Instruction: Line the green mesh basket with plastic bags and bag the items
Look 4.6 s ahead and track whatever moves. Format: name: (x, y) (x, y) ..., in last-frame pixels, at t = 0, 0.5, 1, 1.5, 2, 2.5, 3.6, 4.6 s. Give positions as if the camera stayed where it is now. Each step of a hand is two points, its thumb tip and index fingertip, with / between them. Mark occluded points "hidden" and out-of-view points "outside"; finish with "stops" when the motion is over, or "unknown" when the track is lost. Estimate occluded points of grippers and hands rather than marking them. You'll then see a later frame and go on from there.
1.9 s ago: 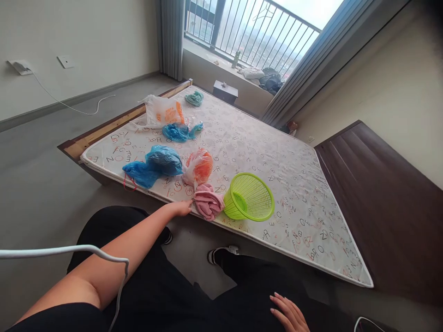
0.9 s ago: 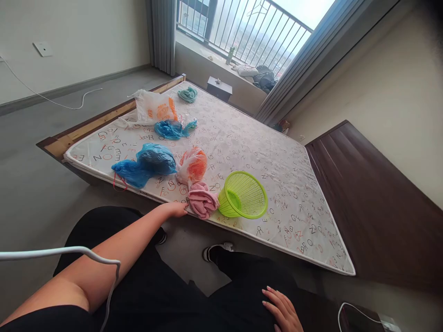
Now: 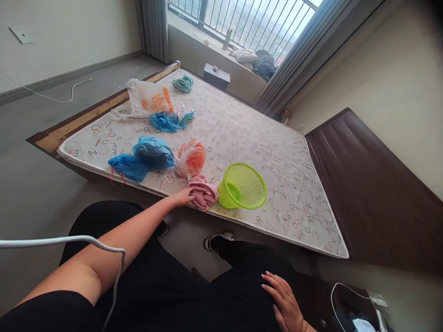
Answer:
white plastic bag with orange print: (190, 158) (190, 158) (192, 156) (191, 157) (190, 176) (199, 255) (196, 248) (199, 250)
red plastic bag: hidden hidden hidden hidden hidden (200, 258) (191, 243) (196, 253)
left hand: (195, 198)/(200, 188) (209, 195)/(213, 188) (191, 169)/(191, 167) (192, 170)/(190, 171) (179, 183)/(177, 182) (194, 239)/(191, 241) (195, 217)/(193, 221) (199, 229)/(197, 226)
right hand: (274, 304)/(262, 287) (275, 305)/(262, 286) (275, 304)/(262, 286) (274, 303)/(262, 285) (262, 267)/(257, 262) (209, 237)/(203, 228) (217, 230)/(212, 233) (213, 234)/(209, 230)

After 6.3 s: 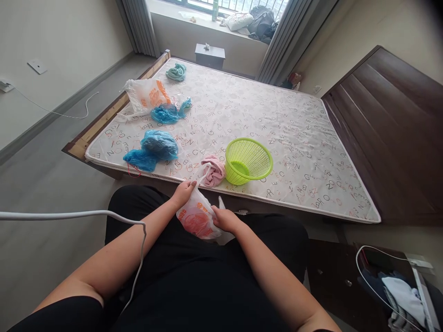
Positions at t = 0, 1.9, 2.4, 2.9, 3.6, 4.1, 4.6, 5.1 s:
white plastic bag with orange print: (198, 214) (211, 211) (207, 206) (200, 203) (199, 211) (198, 220) (203, 221) (198, 211)
red plastic bag: (198, 221) hidden (224, 195) (223, 195) (217, 202) (194, 175) (188, 170) (188, 170)
left hand: (197, 181)/(196, 188) (207, 194)/(208, 196) (200, 187)/(201, 189) (199, 187)/(201, 190) (202, 199)/(202, 202) (203, 206)/(197, 205) (200, 205)/(199, 207) (179, 171)/(179, 169)

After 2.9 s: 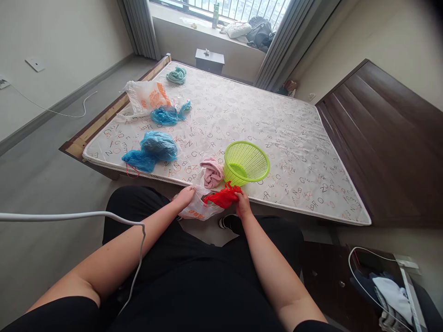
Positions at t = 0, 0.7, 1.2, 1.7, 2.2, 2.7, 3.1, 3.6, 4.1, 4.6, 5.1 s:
white plastic bag with orange print: (199, 204) (198, 212) (196, 221) (201, 222) (197, 212) (202, 188) (202, 199) (196, 171) (202, 169) (198, 167) (198, 169)
red plastic bag: (221, 196) (216, 203) (193, 176) (188, 171) (188, 171) (188, 171) (188, 171) hidden hidden hidden hidden
left hand: (198, 188)/(199, 191) (201, 200)/(200, 203) (202, 207)/(195, 206) (198, 206)/(198, 208) (178, 172)/(179, 170) (140, 162)/(148, 161) (186, 176)/(183, 173) (184, 175)/(170, 165) (197, 171)/(197, 159) (201, 171)/(195, 161) (199, 165)/(196, 158)
right hand: (235, 192)/(235, 189) (227, 192)/(221, 192) (209, 173)/(204, 174) (200, 214)/(201, 205) (209, 188)/(205, 190) (247, 172)/(245, 171) (236, 176)/(234, 174) (227, 188)/(229, 189) (214, 193)/(212, 193) (228, 200)/(232, 195) (216, 199)/(219, 192)

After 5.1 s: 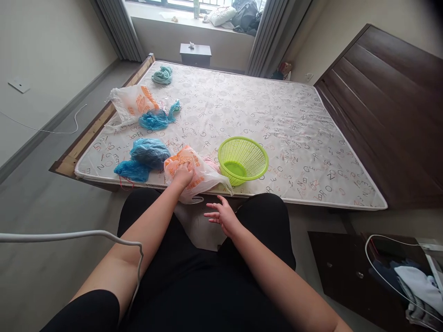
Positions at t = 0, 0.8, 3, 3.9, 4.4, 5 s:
white plastic bag with orange print: (192, 172) (184, 174) (186, 173) (185, 157) (182, 162) (182, 162)
filled blue plastic bag: (145, 158) (145, 158) (145, 158) (145, 158) (145, 157) (177, 182)
left hand: (193, 169)/(189, 162) (183, 178)/(176, 169) (193, 183)/(184, 166) (190, 158)/(182, 152) (156, 160)/(148, 158) unknown
right hand: (213, 204)/(217, 195) (202, 211)/(205, 202) (198, 220)/(197, 214) (195, 227)/(194, 221) stops

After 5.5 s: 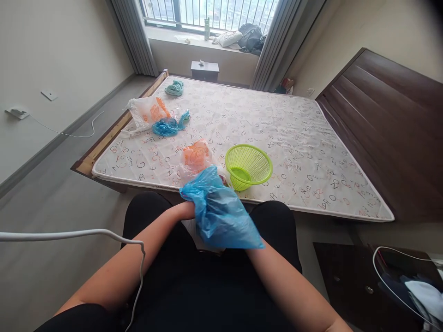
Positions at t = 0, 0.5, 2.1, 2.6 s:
filled blue plastic bag: (220, 212) (203, 206) (207, 212) (207, 218)
left hand: (206, 216)/(209, 213) (197, 183)/(201, 180) (208, 189)/(209, 191) (212, 200)/(212, 197)

